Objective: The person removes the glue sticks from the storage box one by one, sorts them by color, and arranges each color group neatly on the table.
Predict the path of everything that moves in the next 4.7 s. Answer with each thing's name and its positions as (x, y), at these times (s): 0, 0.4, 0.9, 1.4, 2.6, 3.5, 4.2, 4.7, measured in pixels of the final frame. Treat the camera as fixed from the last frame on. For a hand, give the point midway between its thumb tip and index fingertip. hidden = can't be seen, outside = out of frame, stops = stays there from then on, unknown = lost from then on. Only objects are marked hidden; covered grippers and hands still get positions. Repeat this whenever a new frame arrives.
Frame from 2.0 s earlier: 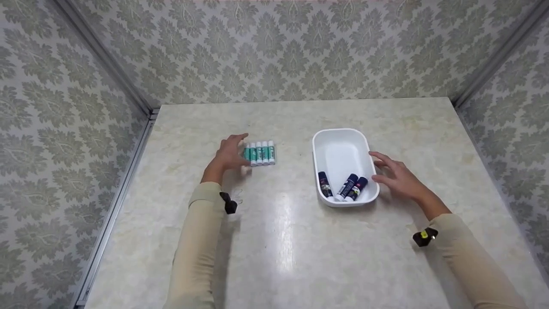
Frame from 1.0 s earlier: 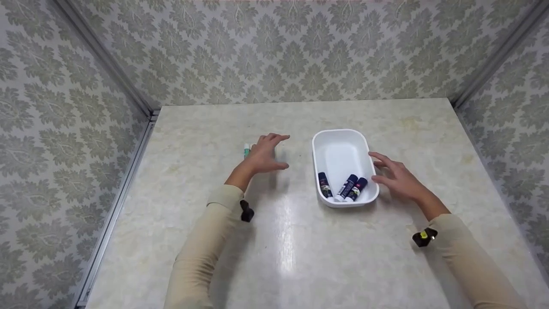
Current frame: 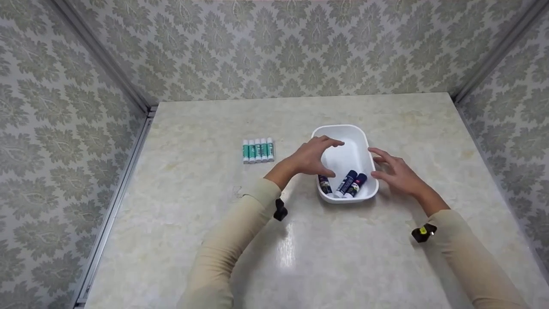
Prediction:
dark blue glue stick: (346, 184) (346, 184) (346, 184) (347, 183) (352, 179) (348, 164) (322, 163) (299, 166)
left hand: (334, 158) (341, 167) (346, 176) (344, 182) (348, 180) (345, 163) (319, 163) (295, 165)

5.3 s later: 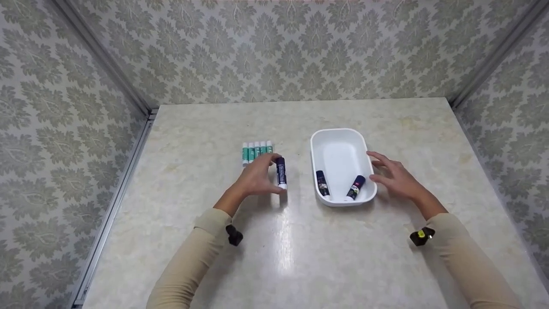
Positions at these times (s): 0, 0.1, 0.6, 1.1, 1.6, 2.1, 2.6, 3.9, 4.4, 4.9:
dark blue glue stick: (281, 173) (279, 175) (274, 183) (272, 186) (272, 185) (271, 185) hidden (267, 185) stops
left hand: (278, 172) (275, 174) (271, 182) (271, 185) (271, 184) (273, 181) (282, 177) (333, 173) (345, 180) (351, 182)

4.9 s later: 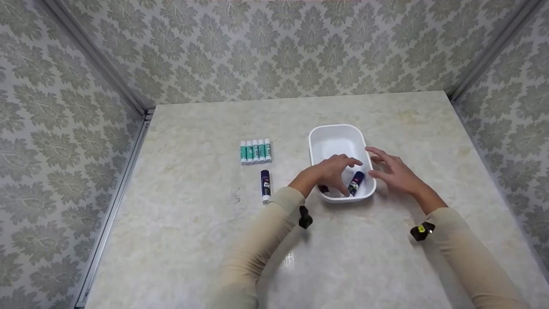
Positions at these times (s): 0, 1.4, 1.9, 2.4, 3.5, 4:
dark blue glue stick: (355, 184) (354, 183) (354, 182) (354, 176) (339, 165) (320, 163)
left hand: (350, 178) (349, 182) (349, 181) (348, 175) (333, 164) (315, 162)

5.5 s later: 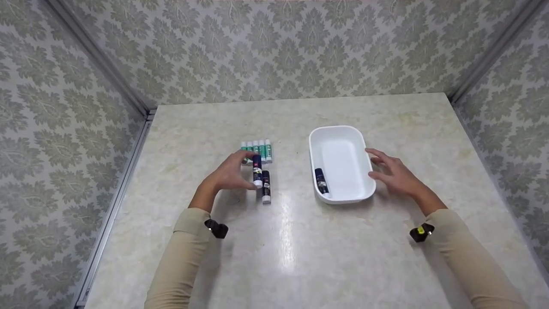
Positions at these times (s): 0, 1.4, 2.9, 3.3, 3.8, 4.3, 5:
dark blue glue stick: (257, 171) (257, 185) stops
left hand: (253, 168) (253, 183) (277, 170) (297, 166) (323, 166) (340, 169) (350, 169)

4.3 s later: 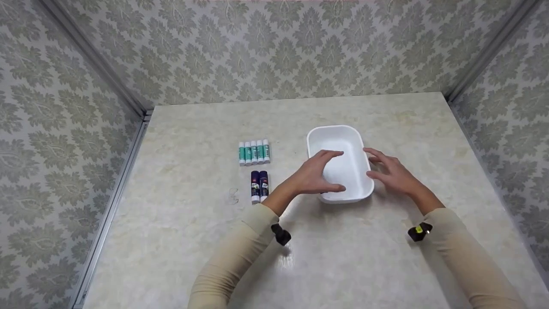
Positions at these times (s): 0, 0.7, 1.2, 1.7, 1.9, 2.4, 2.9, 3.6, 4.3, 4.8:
dark blue glue stick: (324, 181) (324, 181) (324, 181) (324, 181) (324, 181) (324, 181) (344, 184) (347, 179) (347, 174) (337, 164)
left hand: (338, 168) (348, 169) (351, 166) (348, 169) (347, 174) (342, 180) (344, 181) (348, 178) (346, 171) (336, 160)

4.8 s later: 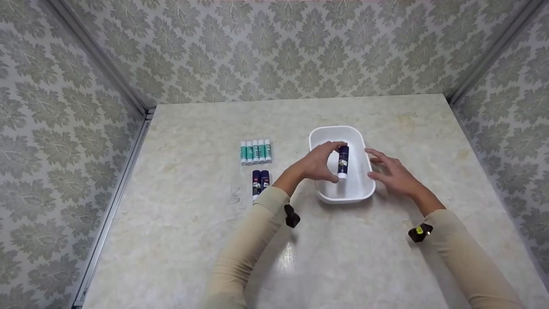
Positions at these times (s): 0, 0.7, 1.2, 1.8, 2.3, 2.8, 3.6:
dark blue glue stick: (343, 161) (311, 158) (282, 161) (255, 168) (247, 180) (247, 185) (249, 186)
left hand: (338, 161) (306, 156) (276, 159) (249, 166) (241, 179) (244, 183) (245, 184)

